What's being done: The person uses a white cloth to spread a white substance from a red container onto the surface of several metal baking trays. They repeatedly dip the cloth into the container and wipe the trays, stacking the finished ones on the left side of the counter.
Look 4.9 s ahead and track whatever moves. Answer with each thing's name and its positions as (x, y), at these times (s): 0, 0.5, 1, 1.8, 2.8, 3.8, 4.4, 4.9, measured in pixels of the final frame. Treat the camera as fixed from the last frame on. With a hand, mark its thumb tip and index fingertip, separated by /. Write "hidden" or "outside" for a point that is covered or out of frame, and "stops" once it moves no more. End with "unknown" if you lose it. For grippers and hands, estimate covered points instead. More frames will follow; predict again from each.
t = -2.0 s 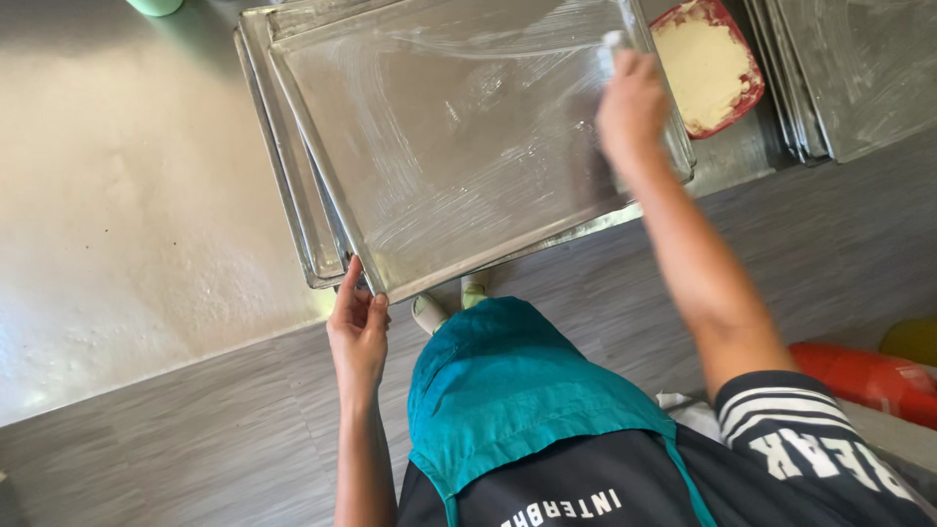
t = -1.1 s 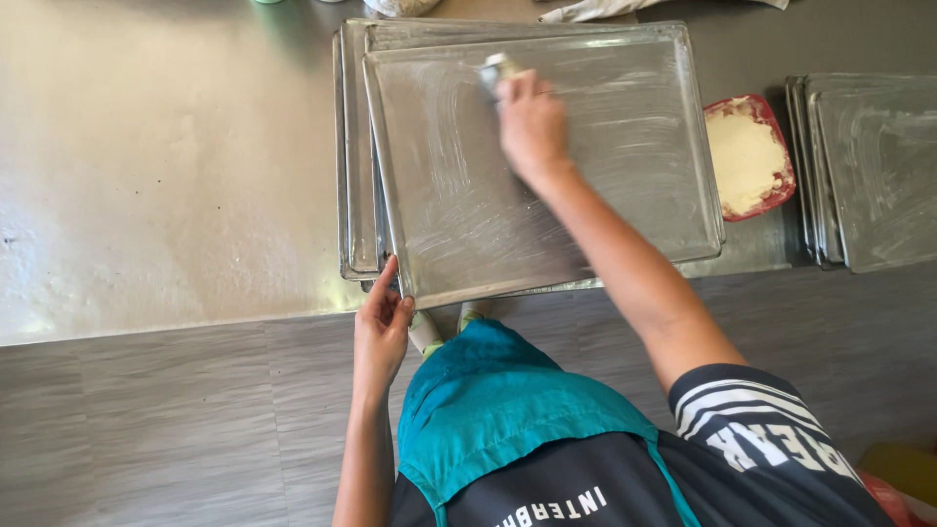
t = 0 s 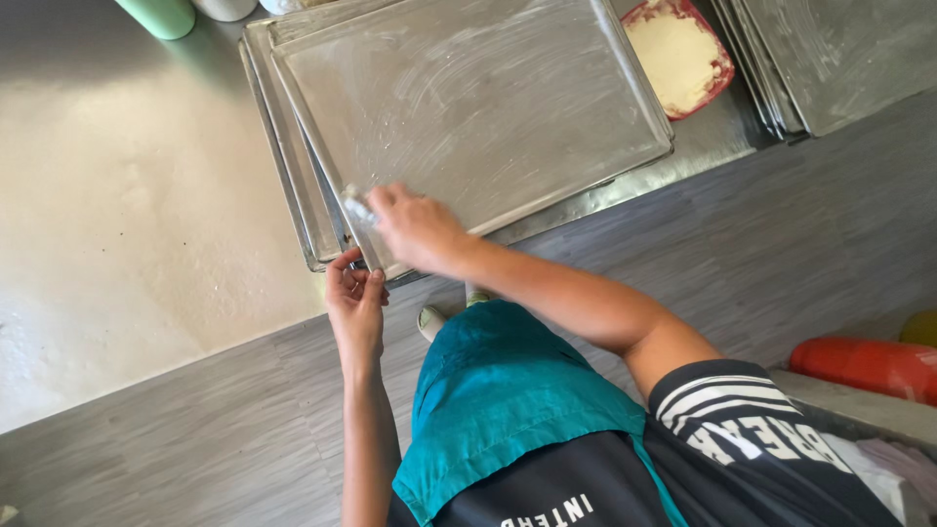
white greasing cloth: (360, 208) (662, 71) outside (845, 56) (755, 10) (369, 197) outside (341, 121)
metal baking tray: (471, 113) (460, 109) outside (847, 44) stops
metal baking tray: hidden hidden (532, 101) (532, 101) (532, 101) (483, 105) stops
left hand: (378, 273)/(359, 252) (375, 269)/(358, 243) (638, 173)/(619, 108) (778, 173)/(762, 146) (780, 183)/(777, 162) (385, 250)/(375, 243) (382, 261)/(352, 225) (382, 262)/(350, 223)
right hand: (384, 225)/(387, 207) (659, 96)/(680, 78) outside (844, 60)/(861, 38) (763, 22)/(760, 5) (399, 212)/(398, 193) (489, 27)/(487, 10) (374, 130)/(364, 117)

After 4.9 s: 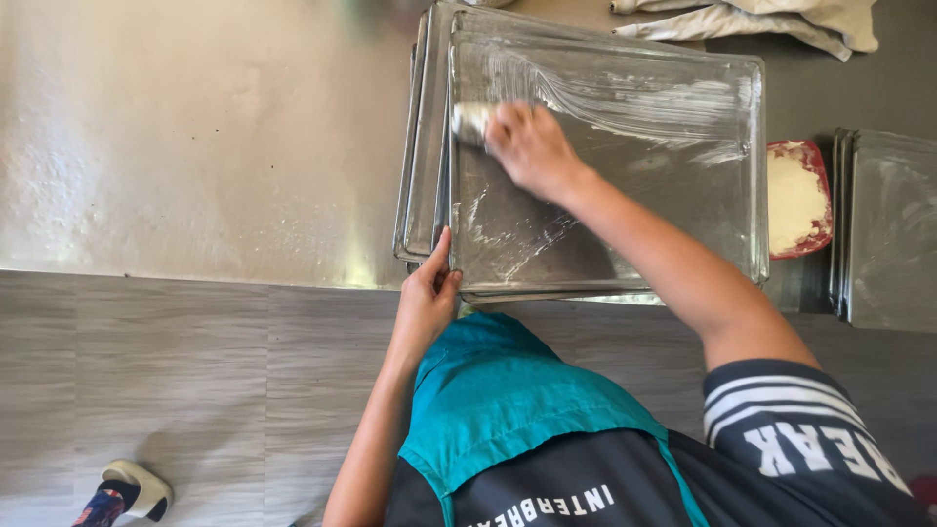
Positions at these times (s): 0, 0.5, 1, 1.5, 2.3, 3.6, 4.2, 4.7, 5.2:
white greasing cloth: (471, 123) (477, 263) (491, 71) (465, 192) (719, 146) (627, 99) (705, 83) (621, 59) (472, 120)
metal baking tray: (606, 161) (605, 160) (610, 173) (609, 165) (595, 172) (608, 177) (610, 175) (621, 169) (622, 172)
right hand: (497, 144)/(496, 130) (502, 274)/(503, 251) (503, 84)/(513, 64) (490, 209)/(486, 195) (721, 159)/(733, 155) (630, 122)/(639, 114) (705, 105)/(722, 99) (629, 82)/(638, 74) (494, 142)/(490, 122)

